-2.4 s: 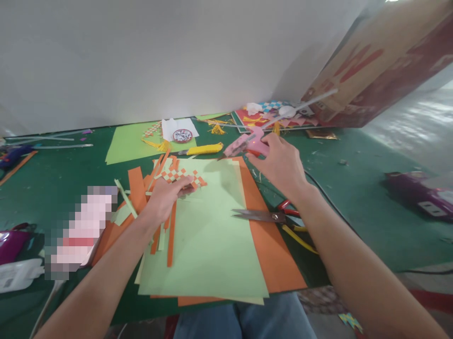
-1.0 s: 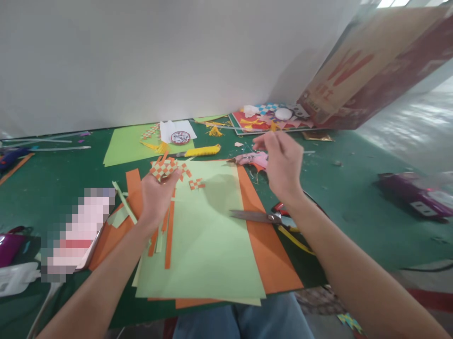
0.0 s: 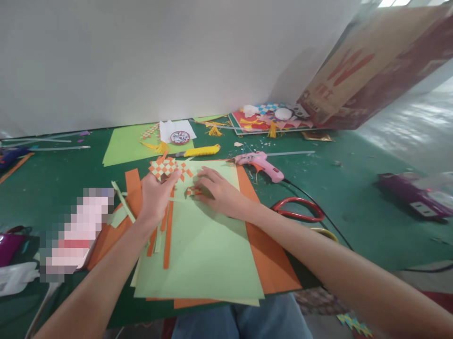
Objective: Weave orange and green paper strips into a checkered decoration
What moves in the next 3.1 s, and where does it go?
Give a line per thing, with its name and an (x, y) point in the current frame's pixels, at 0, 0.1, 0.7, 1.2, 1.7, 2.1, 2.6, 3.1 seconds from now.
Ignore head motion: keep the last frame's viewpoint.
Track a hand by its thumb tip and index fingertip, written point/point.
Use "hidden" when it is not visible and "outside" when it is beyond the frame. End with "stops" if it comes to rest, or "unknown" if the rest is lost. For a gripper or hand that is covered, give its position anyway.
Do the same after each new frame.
small checkered woven paper piece: (193, 191) (193, 191) (194, 192) (208, 178) (205, 173) (202, 177) (202, 179) (204, 181)
left hand: (181, 170)/(176, 176) (182, 172)/(177, 177) (181, 171)/(175, 174) (186, 173)/(182, 175) (192, 175)/(186, 182) (195, 176)/(189, 184) (196, 176)/(190, 185) (200, 181)/(193, 188)
right hand: (197, 195)/(196, 191) (198, 195)/(197, 193) (199, 192)/(192, 193) (206, 175)/(211, 178) (217, 172)/(207, 169) (204, 177)/(211, 169) (201, 178)/(216, 176) (201, 179)/(215, 177)

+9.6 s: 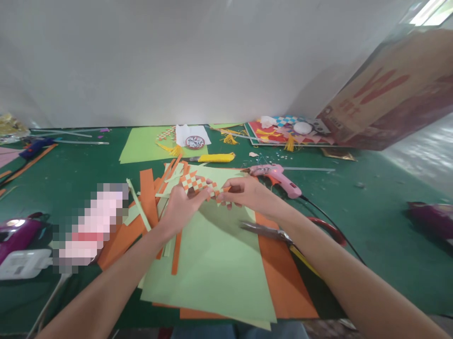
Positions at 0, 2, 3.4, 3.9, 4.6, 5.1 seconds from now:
large checkered woven paper piece: (198, 184) (202, 186) (208, 177) (192, 171) (209, 179) (215, 184)
small checkered woven paper piece: (224, 195) (227, 196) (223, 208) (222, 189) stops
right hand: (213, 199)/(222, 201) (219, 196)/(225, 201) (215, 196)/(223, 202) (221, 179)/(222, 197) (222, 184)/(233, 194) (220, 190)/(221, 195)

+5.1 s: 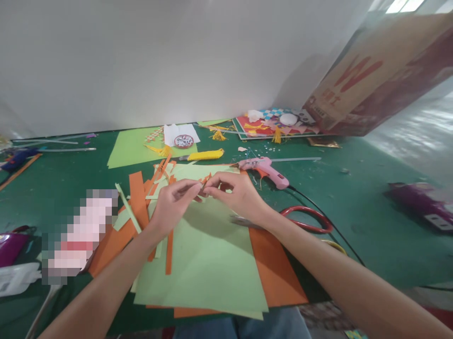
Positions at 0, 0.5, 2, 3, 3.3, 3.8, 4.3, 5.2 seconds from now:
right hand: (206, 189)/(207, 194) (208, 188)/(209, 192) (210, 191)/(213, 197) (210, 191)/(212, 199) (210, 191)/(212, 198) (210, 191)/(212, 197) (210, 195)/(213, 200) (211, 196)/(212, 202)

